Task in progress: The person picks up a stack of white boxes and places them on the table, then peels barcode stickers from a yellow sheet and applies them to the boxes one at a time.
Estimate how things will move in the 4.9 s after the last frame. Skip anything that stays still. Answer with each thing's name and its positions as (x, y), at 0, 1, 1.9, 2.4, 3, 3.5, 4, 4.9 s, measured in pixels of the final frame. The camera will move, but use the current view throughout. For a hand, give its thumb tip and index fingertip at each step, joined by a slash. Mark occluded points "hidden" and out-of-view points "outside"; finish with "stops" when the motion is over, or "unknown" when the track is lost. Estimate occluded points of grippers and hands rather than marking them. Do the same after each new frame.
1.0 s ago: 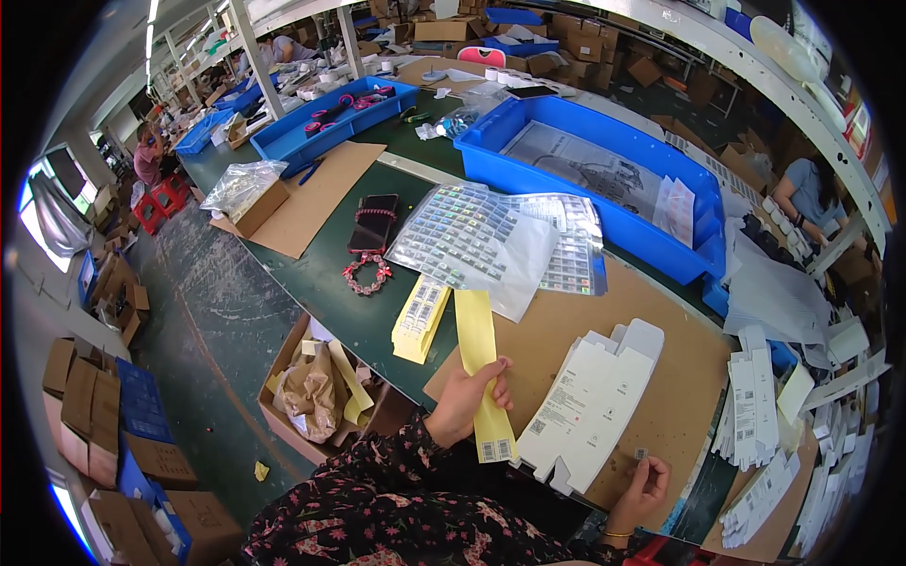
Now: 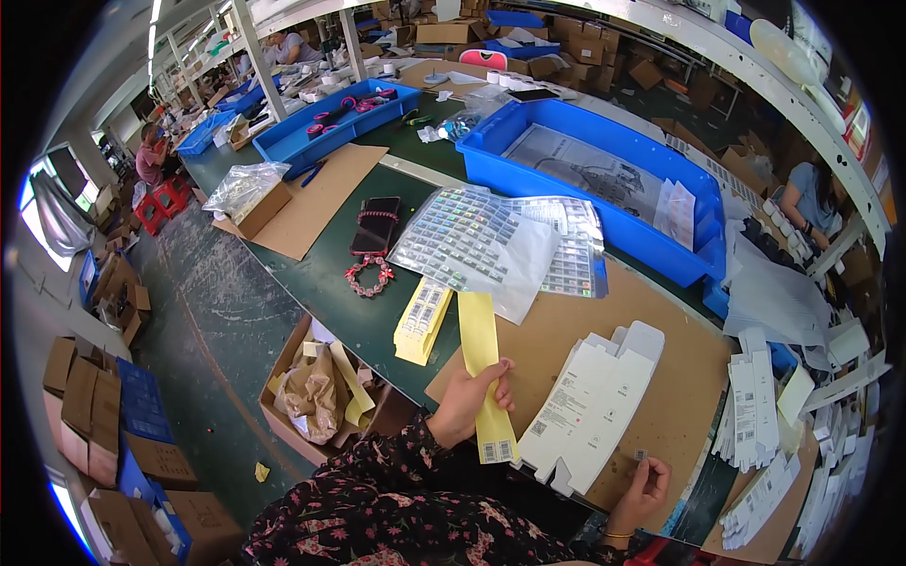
yellow sticker backing strip: (484, 372) (483, 373) (482, 373) (482, 373) (483, 373) (485, 368) (486, 379) (536, 406)
small barcode sticker: (641, 456) (640, 456) (640, 455) (639, 456) (638, 456) (640, 452) (641, 467) (566, 442)
left hand: (505, 361)/(511, 367) (503, 362)/(513, 366) (502, 363)/(513, 366) (503, 363)/(513, 366) (503, 364)/(511, 366) (504, 359)/(514, 364) (508, 366)/(514, 368) (558, 439)/(557, 435)
right hand: (643, 465)/(643, 465) (644, 463)/(645, 463) (644, 463)/(645, 463) (645, 463)/(644, 463) (641, 465)/(641, 464) (645, 459)/(646, 459) (645, 473)/(646, 471) (581, 451)/(583, 445)

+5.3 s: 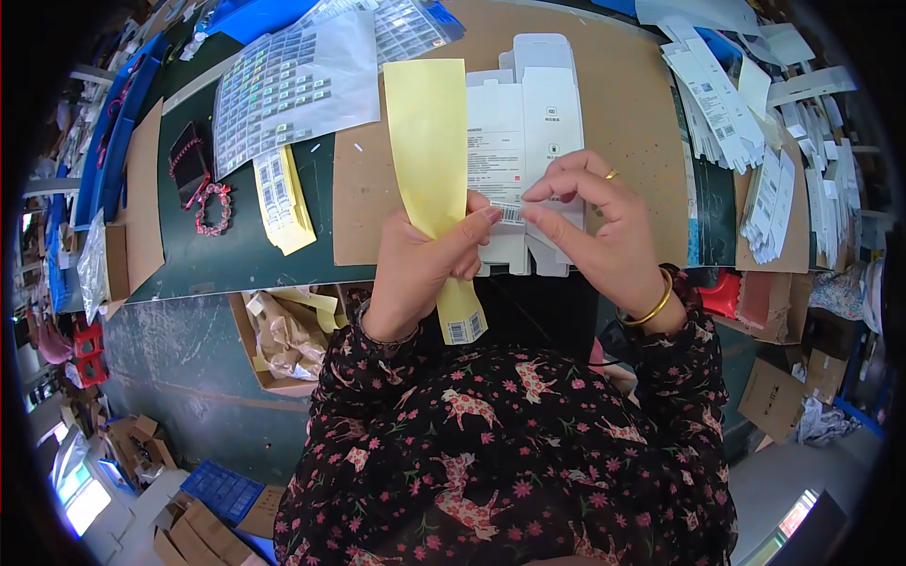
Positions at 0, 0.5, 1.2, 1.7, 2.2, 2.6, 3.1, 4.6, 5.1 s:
yellow sticker backing strip: (436, 198) (418, 206) (441, 209) (443, 208) (410, 192) (432, 198) (453, 187) (457, 214) (461, 213)
small barcode sticker: (510, 214) (539, 183) (517, 218) (519, 220) (525, 186) (500, 203) (501, 217) (524, 213) hidden
left hand: (489, 211)/(488, 210) (464, 208)/(461, 192) (490, 218)/(473, 187) (494, 218)/(477, 187) (471, 208)/(468, 200) (489, 210)/(486, 205) (493, 219)/(487, 207) (495, 227)/(468, 182) (499, 229)/(474, 187)
right hand: (538, 215)/(538, 197) (562, 185)/(566, 179) (540, 214)/(546, 207) (538, 215)/(545, 208) (546, 191)/(549, 185) (535, 204)/(539, 193) (524, 213)/(522, 202) (539, 215)/(545, 205) unknown

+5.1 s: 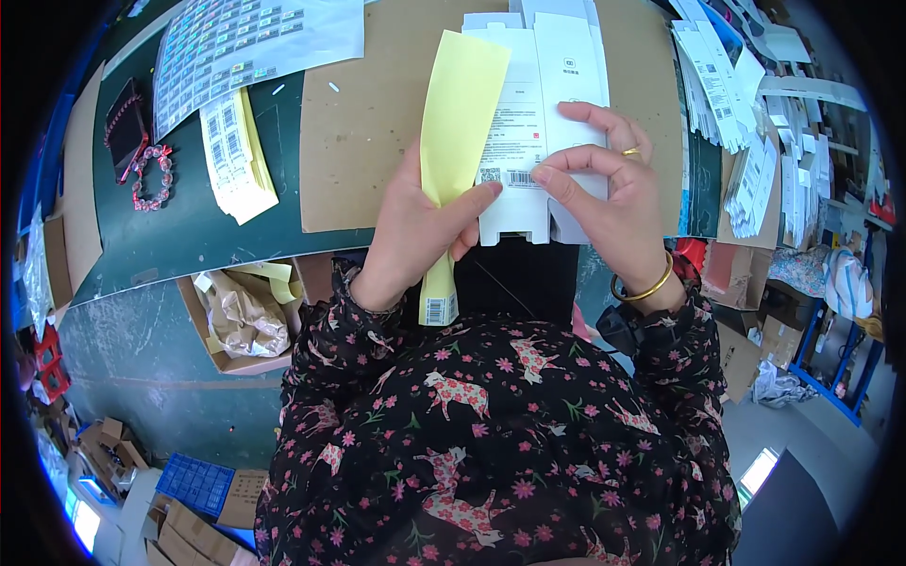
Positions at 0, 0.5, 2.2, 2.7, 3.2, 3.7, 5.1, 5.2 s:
yellow sticker backing strip: (449, 170) (450, 170) (456, 168) (461, 172) (462, 165) (469, 160) (461, 159) (462, 159)
left hand: (495, 189)/(462, 141) (497, 189)/(466, 138) (503, 186)/(466, 129) (505, 191)/(468, 130) (494, 190)/(456, 133) (505, 186)/(459, 118) stops

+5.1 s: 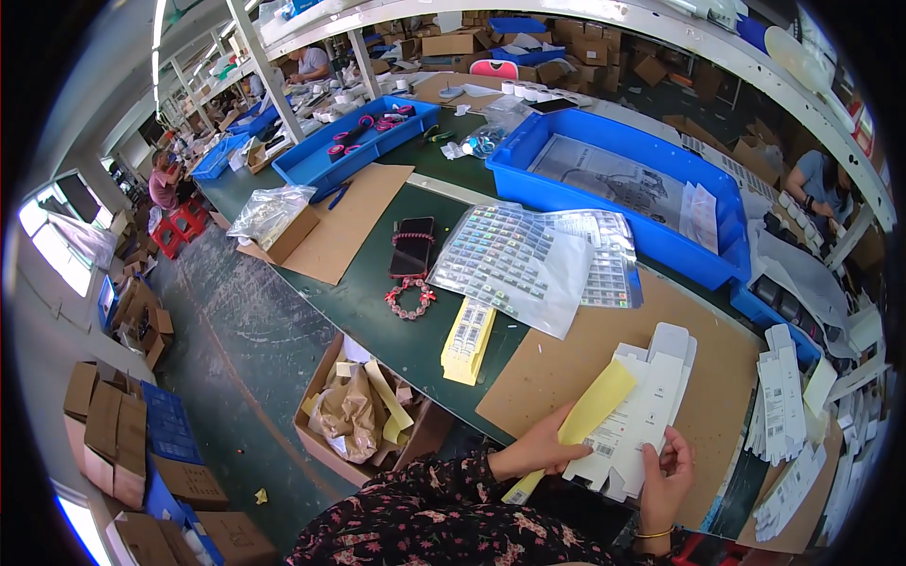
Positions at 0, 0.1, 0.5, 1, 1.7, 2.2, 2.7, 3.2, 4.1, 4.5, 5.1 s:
yellow sticker backing strip: (578, 424) (578, 425) (577, 424) (577, 424) (555, 409) (534, 364) (567, 394) (575, 395) (554, 396) (574, 397) (562, 408)
flat white box: (634, 413) (634, 414) (634, 413) (654, 417) (682, 421) (708, 446) stops
small barcode sticker: (604, 449) (605, 449) (604, 448) (627, 459) (661, 474) (674, 477) (690, 481) (690, 481) (690, 481) hidden hidden
small barcode sticker: hidden hidden hidden hidden hidden (557, 451) (594, 454) (599, 453) (627, 430) (610, 434) (612, 446)
left hand: (590, 450)/(589, 399) (590, 450)/(589, 399) (589, 449)/(588, 402) (590, 450)/(589, 400) (576, 422)/(577, 416) (525, 329)/(564, 327) (585, 413)/(593, 402) (595, 421)/(598, 410) (582, 403)/(585, 389) (595, 429)/(596, 424) (585, 442)/(585, 424)

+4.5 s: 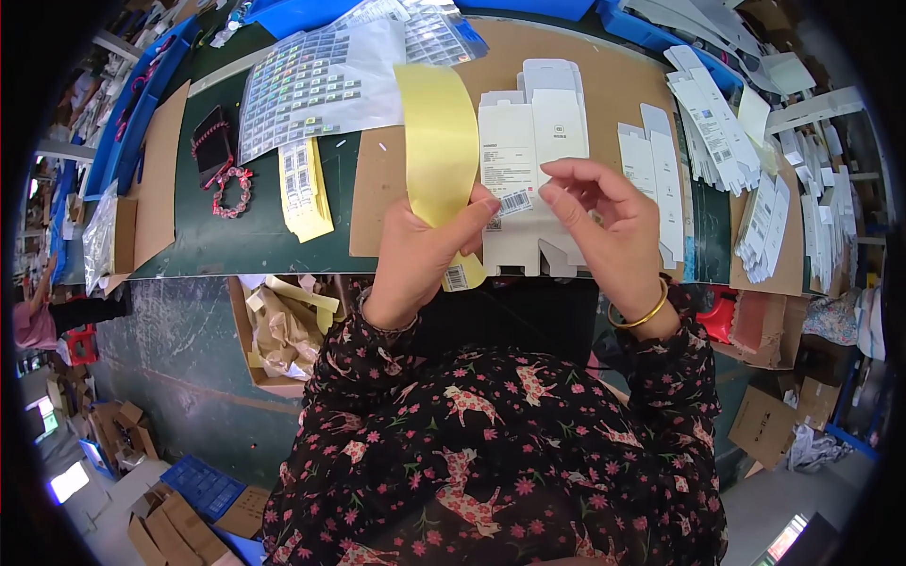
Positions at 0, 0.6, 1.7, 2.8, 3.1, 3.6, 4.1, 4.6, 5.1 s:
yellow sticker backing strip: (440, 177) (443, 199) (455, 186) (457, 183) (462, 184) (466, 181) (474, 193) (476, 188) (474, 181)
small barcode sticker: (514, 202) (528, 216) (524, 228) (523, 227) (522, 228) (527, 226) (531, 224) stops
left hand: (490, 203)/(489, 197) (492, 226)/(482, 205) (506, 237)/(492, 202) (509, 235)/(488, 202) (510, 237)/(487, 204) (503, 236)/(477, 203) (515, 230)/(496, 197) (509, 231)/(490, 181) (511, 229)/(492, 177)
right hand: (546, 200)/(545, 181) (546, 219)/(551, 213) (542, 227)/(547, 219) (541, 225)/(546, 219) (541, 227)/(547, 221) (533, 225)/(548, 214) (532, 224)/(556, 183) (565, 206)/(599, 157) (586, 210)/(604, 166)

